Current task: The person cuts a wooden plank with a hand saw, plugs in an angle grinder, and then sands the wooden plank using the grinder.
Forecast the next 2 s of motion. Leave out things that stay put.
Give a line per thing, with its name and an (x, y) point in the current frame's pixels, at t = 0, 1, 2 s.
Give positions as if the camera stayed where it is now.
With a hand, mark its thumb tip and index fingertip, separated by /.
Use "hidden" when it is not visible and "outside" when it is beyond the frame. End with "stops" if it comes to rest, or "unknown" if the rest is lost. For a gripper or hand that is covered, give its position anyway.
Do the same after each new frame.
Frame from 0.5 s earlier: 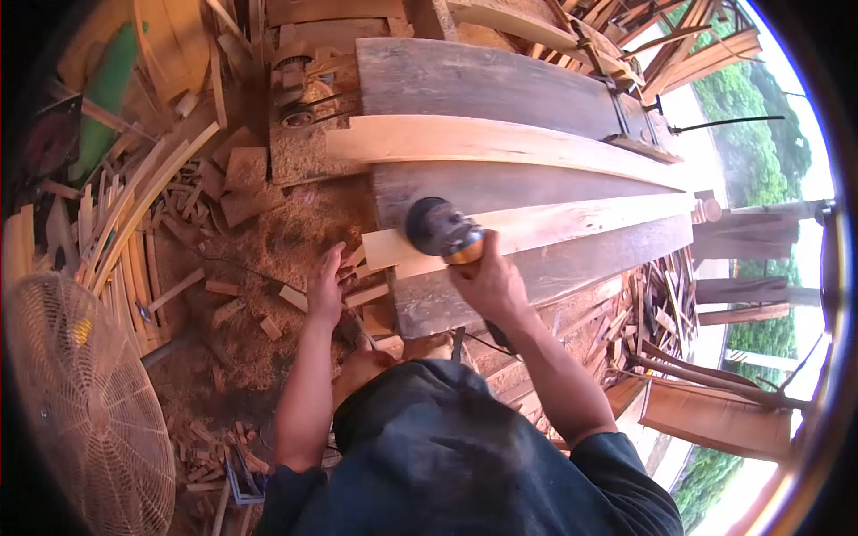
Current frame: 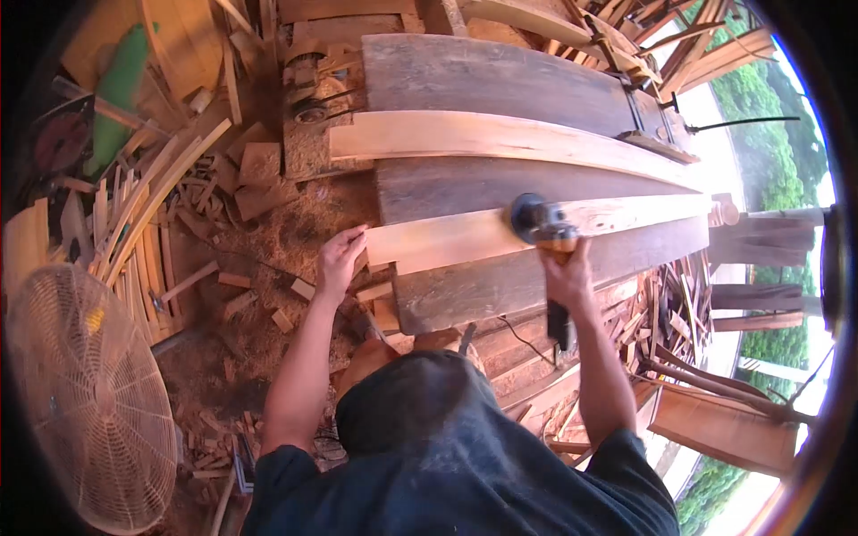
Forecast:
angle grinder with sanding disc: (547, 228) (549, 248) (618, 217)
left hand: (363, 237)/(365, 228) (385, 207)/(385, 220) (380, 211)/(375, 231)
right hand: (541, 249)/(567, 235) (546, 275)/(571, 261) (608, 232)/(625, 226)

